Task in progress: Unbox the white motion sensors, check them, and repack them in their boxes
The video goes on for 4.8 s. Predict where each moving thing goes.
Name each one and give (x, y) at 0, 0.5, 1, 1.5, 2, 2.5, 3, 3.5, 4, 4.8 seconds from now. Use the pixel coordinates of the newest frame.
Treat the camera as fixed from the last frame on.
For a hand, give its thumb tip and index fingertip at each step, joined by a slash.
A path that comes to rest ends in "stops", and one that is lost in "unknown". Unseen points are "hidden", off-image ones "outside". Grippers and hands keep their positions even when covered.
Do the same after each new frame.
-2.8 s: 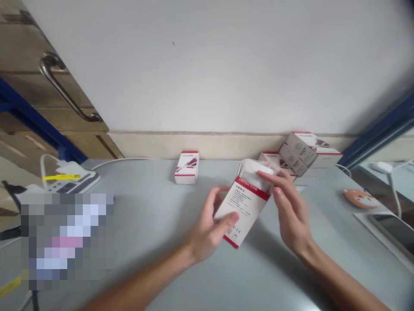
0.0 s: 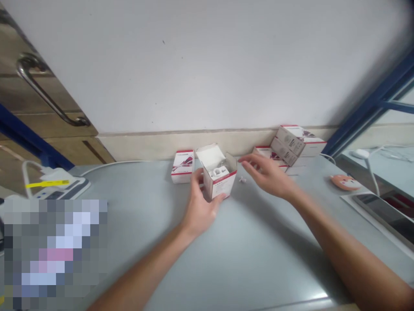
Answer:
red and white detector box: (219, 176) (219, 173) (229, 185) (225, 182) (224, 184) (226, 188) (227, 184) (226, 185) (227, 187) (210, 171)
small white bracket joint: (243, 181) (253, 154) (243, 170) (236, 172) hidden hidden hidden hidden hidden hidden
left hand: (222, 193)/(205, 170) (218, 190)/(206, 170) (219, 194)/(222, 176) (220, 192)/(219, 174) (225, 195)/(207, 164) (224, 200)/(218, 176) (224, 199)/(218, 173) (222, 200)/(219, 175) (223, 201)/(221, 178) (183, 169)/(184, 161)
right hand: (243, 166)/(239, 165) (247, 163)/(254, 159) (246, 169)/(250, 176) (244, 171)/(241, 175) (236, 173)/(234, 158) (236, 178)/(240, 146) (237, 180)/(235, 168) (235, 186)/(236, 185) (235, 187)/(223, 182) (221, 189)/(215, 170)

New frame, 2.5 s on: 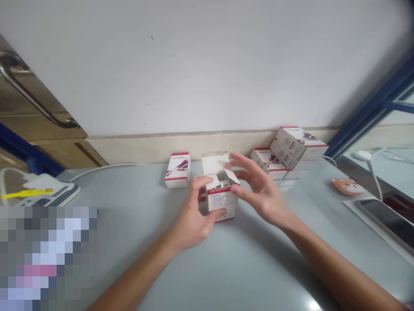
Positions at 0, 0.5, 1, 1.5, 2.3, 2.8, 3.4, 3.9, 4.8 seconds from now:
red and white detector box: (221, 198) (222, 194) (221, 195) (222, 197) (206, 176) (198, 163) (200, 167) stops
red and white detector box: (268, 163) (268, 163) (268, 163) (268, 163) (268, 163) (268, 163) (264, 159) (250, 169) (238, 204)
left hand: (220, 209)/(213, 184) (220, 208)/(213, 181) (218, 209)/(214, 184) (219, 210)/(216, 187) (177, 175)/(178, 165) (181, 179)/(180, 167) (182, 182)/(184, 169) (199, 190)/(204, 176) (241, 227)/(224, 175)
right hand: (232, 188)/(237, 152) (233, 189)/(231, 177) (231, 196)/(232, 195) (231, 196)/(217, 192) (217, 195)/(211, 175) (195, 183)/(187, 173) (263, 168)/(262, 159) (251, 176)/(252, 163) (249, 206)/(250, 191)

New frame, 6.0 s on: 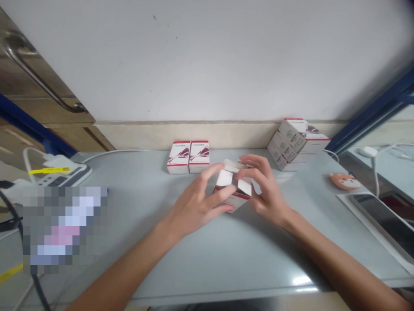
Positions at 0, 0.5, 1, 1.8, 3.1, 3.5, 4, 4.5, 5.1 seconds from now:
red and white detector box: (233, 188) (229, 187) (231, 182) (226, 187) (236, 167) stops
white motion sensor: hidden hidden hidden (243, 169) (238, 188) (234, 198) (223, 191) (214, 186) (226, 197)
clear plastic bag: hidden hidden hidden (245, 169) (243, 180) (256, 133) (238, 151) (229, 153) (229, 153)
left hand: (229, 203)/(233, 190) (229, 203)/(216, 173) (220, 196)/(227, 187) (216, 181)/(219, 172) (229, 187)/(229, 176) (229, 195)/(237, 189) (215, 177)/(233, 180) (208, 180)/(222, 177) (216, 182)/(238, 192)
right hand: (251, 187)/(237, 179) (261, 181)/(252, 183) (246, 185)/(236, 182) (252, 165)/(252, 172) (261, 164)/(251, 165) (276, 120)/(269, 117) (245, 157)/(238, 153) (238, 165)/(233, 174) (258, 151)/(253, 169)

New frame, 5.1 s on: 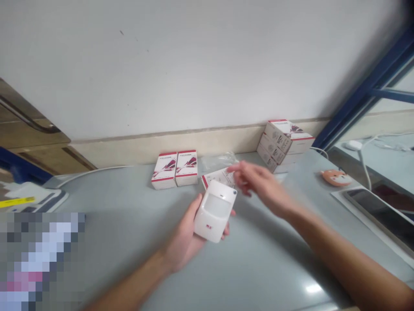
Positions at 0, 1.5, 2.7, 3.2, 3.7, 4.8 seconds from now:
white motion sensor: (215, 212) (211, 222) (204, 216) (197, 192) (184, 187) (201, 200)
clear plastic bag: (217, 162) (217, 162) (217, 162) (217, 162) (221, 159) (228, 169)
left hand: (203, 196)/(228, 204) (204, 205)/(223, 206) (196, 203)/(212, 201) (185, 189)/(202, 181) (175, 183)/(189, 174) (190, 192)/(205, 178)
right hand: (243, 159)/(241, 177) (262, 147)/(262, 137) (226, 188)/(224, 193) (241, 170)/(235, 167) (227, 156)/(230, 149) (243, 154)/(239, 144)

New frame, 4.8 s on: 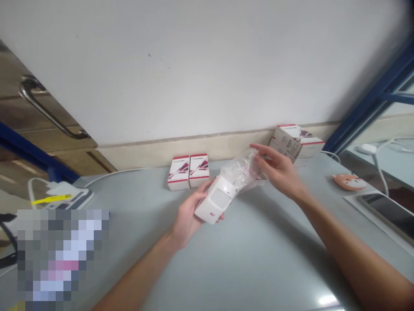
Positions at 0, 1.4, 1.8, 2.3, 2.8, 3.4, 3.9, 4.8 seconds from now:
white motion sensor: (216, 200) (217, 199) (220, 187) (230, 197) (236, 203) (233, 201) (235, 200) (213, 188)
clear plastic bag: (241, 171) (234, 166) (228, 159) (229, 165) (237, 185) (232, 193) (234, 195) (216, 188)
left hand: (206, 192)/(218, 180) (206, 190)/(217, 180) (207, 185)/(213, 178) (219, 204)/(227, 194) (227, 215)/(228, 204) (228, 217)/(225, 207) (234, 214)/(228, 198) (206, 182)/(215, 179)
right hand: (255, 157)/(250, 147) (252, 157)/(259, 143) (227, 184)/(228, 191) (239, 200)/(238, 193) (244, 215)/(238, 202) (241, 215)/(231, 208) (242, 217)/(234, 210) (236, 195)/(243, 202)

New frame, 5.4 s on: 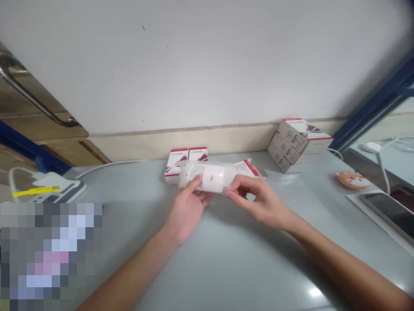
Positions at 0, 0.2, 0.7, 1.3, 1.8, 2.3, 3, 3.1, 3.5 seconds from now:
red and white detector box: (246, 169) (246, 169) (246, 169) (246, 169) (246, 169) (246, 169) (246, 169) (246, 169) (243, 181)
white motion sensor: (203, 178) (202, 175) (214, 178) (223, 183) (216, 199) (215, 179) (244, 164) (256, 149) (265, 157)
clear plastic bag: (209, 177) (205, 175) (216, 178) (225, 183) (214, 203) (215, 179) (244, 159) (258, 144) (267, 155)
left hand: (202, 175)/(206, 168) (201, 175)/(202, 168) (214, 184)/(207, 167) (217, 197)/(222, 180) (208, 181)/(218, 178) (211, 193)/(224, 185) (250, 134)/(251, 155) (251, 120)/(257, 145) (241, 195)/(241, 171)
right hand: (228, 193)/(231, 200) (250, 165)/(249, 170) (235, 177)/(235, 179) (238, 177)/(244, 182) (240, 180)/(243, 188) (245, 169)/(246, 181) (245, 186)/(248, 149) (256, 172)/(260, 138) (260, 170)/(261, 151)

